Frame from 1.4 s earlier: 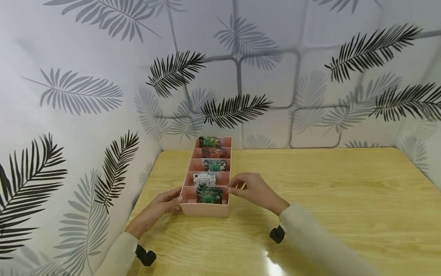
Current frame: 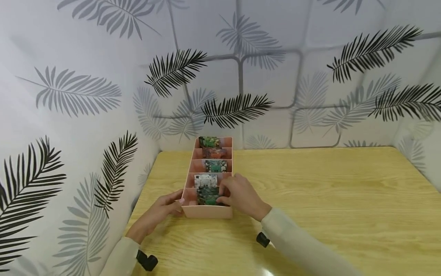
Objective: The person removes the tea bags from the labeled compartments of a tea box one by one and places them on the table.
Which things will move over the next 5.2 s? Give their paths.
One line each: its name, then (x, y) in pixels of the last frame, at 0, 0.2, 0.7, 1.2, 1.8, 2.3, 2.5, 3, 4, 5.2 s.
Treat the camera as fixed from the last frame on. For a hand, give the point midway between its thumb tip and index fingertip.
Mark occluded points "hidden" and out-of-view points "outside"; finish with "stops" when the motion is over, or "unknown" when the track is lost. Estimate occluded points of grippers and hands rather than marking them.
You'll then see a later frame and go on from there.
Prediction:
dark tea bag with green label: (209, 199) (209, 199) (212, 199) (217, 193) (226, 175) (238, 167) (242, 165) (249, 163) (252, 161) (253, 162)
right hand: (220, 194) (219, 194) (219, 191) (224, 178) (233, 162) (245, 154) (250, 153) (256, 151) (256, 149) (257, 153)

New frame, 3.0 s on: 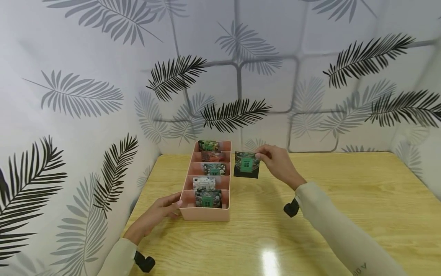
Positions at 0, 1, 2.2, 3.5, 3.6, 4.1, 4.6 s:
right hand: (254, 154) (255, 153) (256, 157) (262, 154) (262, 154) (252, 155) (242, 163)

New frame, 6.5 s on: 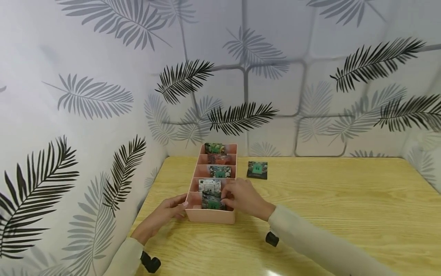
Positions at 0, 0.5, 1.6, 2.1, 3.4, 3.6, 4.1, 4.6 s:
dark tea bag with green label: (214, 203) (212, 202) (217, 196) (222, 189) (247, 175) (252, 174) (263, 172) (272, 171)
right hand: (222, 196) (221, 197) (225, 182) (233, 174) (256, 163) (260, 162) (270, 161) (279, 160)

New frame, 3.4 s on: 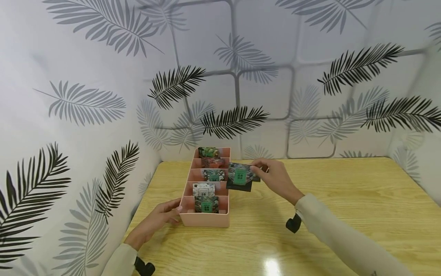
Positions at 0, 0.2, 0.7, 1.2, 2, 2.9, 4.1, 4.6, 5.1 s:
dark tea bag with green label: (240, 177) (244, 176) (255, 173) (264, 173) (270, 170) stops
right hand: (249, 165) (253, 164) (262, 163) (271, 162) (277, 161) (277, 160) (280, 160) (272, 159) (261, 163)

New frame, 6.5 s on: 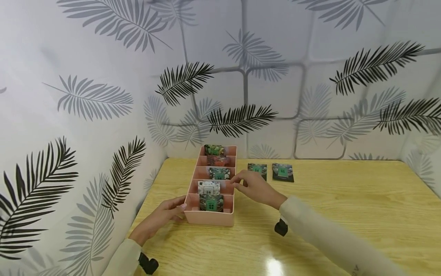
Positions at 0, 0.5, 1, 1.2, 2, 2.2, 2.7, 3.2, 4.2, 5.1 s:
dark tea bag with green label: (211, 203) (211, 203) (211, 203) (211, 203) (207, 203) (208, 206) (209, 205) (213, 195) (240, 181) (272, 176)
right hand: (231, 181) (223, 191) (222, 194) (221, 195) (216, 196) (214, 200) (217, 199) (224, 184) (248, 169) (277, 165)

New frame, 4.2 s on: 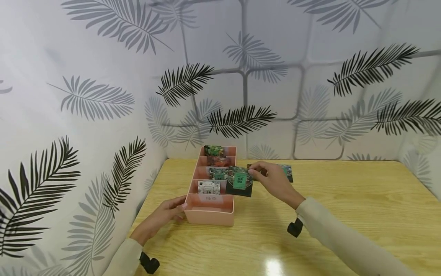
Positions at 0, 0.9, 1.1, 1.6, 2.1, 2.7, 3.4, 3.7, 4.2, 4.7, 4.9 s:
dark tea bag with green label: (240, 181) (271, 176) (277, 178) (290, 179) (300, 177) (308, 174) (306, 172) stops
right hand: (248, 169) (276, 165) (282, 166) (293, 168) (302, 165) (308, 162) (305, 162) (306, 162) (306, 160) (294, 159) (287, 161)

